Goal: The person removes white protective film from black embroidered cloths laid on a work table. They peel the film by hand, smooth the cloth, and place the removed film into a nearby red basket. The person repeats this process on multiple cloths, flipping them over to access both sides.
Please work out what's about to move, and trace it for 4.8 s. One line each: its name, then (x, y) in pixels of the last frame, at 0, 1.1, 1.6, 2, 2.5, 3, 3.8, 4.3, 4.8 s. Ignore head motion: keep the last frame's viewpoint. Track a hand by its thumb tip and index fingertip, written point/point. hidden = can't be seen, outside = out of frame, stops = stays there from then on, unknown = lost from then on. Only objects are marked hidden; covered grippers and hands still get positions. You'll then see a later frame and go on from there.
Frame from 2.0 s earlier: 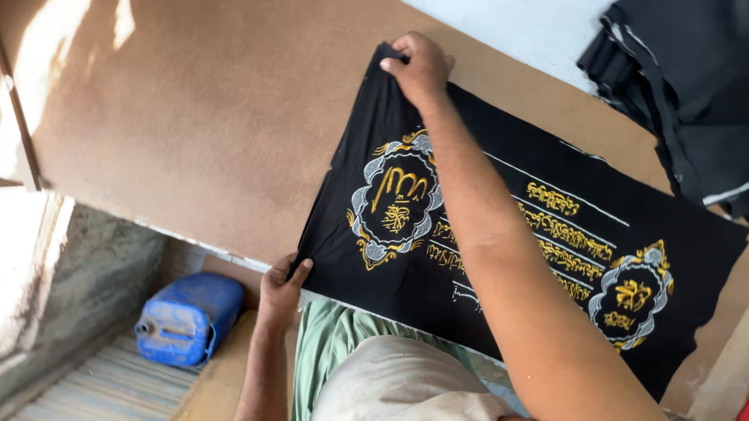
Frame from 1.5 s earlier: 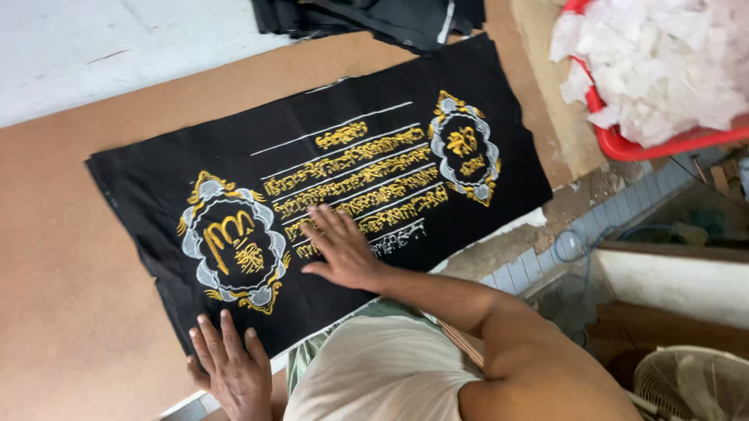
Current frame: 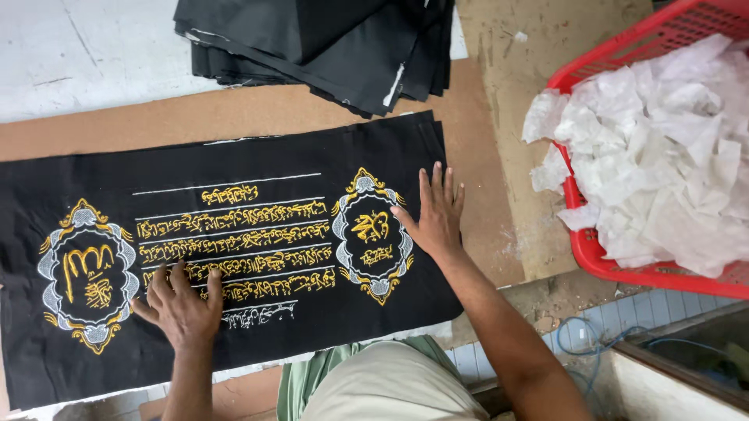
stack of black embroidered cloths: (228, 251) (228, 251) (228, 251) (228, 251) (228, 251) (230, 245) (239, 282) (212, 242) (200, 246)
left hand: (216, 270)/(178, 257) (96, 199)/(56, 185) (98, 195)/(57, 185) (108, 273)/(53, 266) (111, 285)/(51, 283) (234, 305)/(196, 279) (183, 300)/(192, 275) (87, 307)/(122, 297) (96, 311)/(79, 274)
right hand: (391, 208)/(417, 167) (380, 150)/(410, 118) (383, 143)/(411, 111) (389, 232)/(418, 195) (436, 232)/(466, 205) (454, 242)/(460, 245) (354, 251)/(361, 208) (115, 363)/(132, 333) (319, 287)/(342, 278)

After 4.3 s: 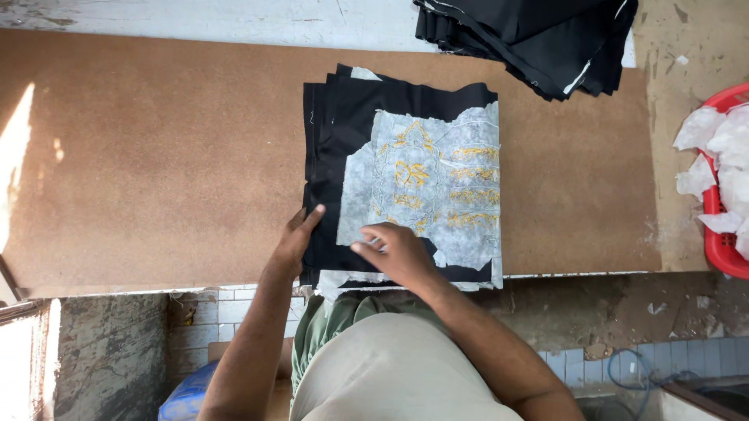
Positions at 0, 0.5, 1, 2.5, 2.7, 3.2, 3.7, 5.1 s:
stack of black embroidered cloths: (404, 181) (402, 179) (404, 186) (479, 181) stops
torn white film scrap: hidden hidden hidden hidden hidden (547, 233) (560, 235) (612, 232)
left hand: (319, 208)/(323, 211) (344, 207)/(326, 178) (330, 236)/(309, 223) (456, 235)/(433, 204) (477, 237)/(451, 202) (477, 241)/(451, 206) (477, 241)/(452, 206) (519, 268)/(514, 227)
right hand: (357, 251)/(363, 233) (486, 238)/(505, 235) (488, 235)/(493, 241) (532, 255)/(556, 228) (515, 251)/(533, 232) (548, 225)/(548, 226) (553, 238)/(561, 228) (559, 242)/(561, 245)

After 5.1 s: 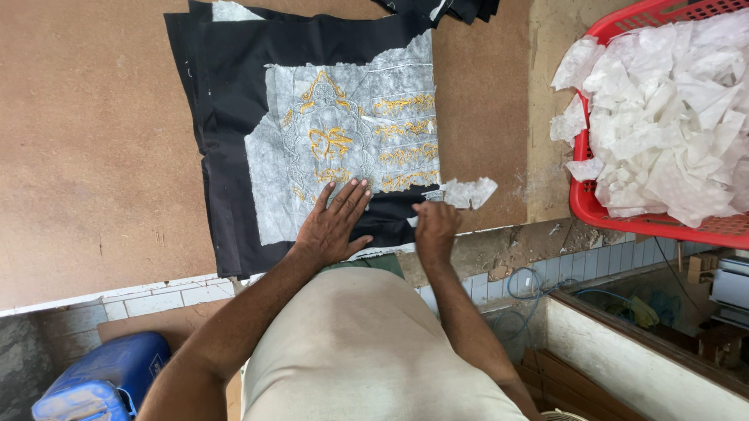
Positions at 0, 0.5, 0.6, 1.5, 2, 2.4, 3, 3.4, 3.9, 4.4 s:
torn white film scrap: (468, 193) (468, 193) (468, 193) (469, 189) (467, 174) (461, 193) (459, 199) (461, 189) (508, 173) hidden
left hand: (372, 239)/(368, 192) (373, 240)/(379, 204) (373, 240)/(380, 204) (421, 218)/(417, 178) (423, 210)/(426, 168) stops
right hand: (417, 205)/(419, 208) (456, 206)/(456, 206) (483, 199)/(487, 201) (440, 213)/(464, 200) (463, 199)/(474, 195) (439, 223)/(441, 217) (457, 187)/(465, 159) (460, 176)/(471, 168) (515, 170)/(518, 167) (618, 168)/(687, 154)

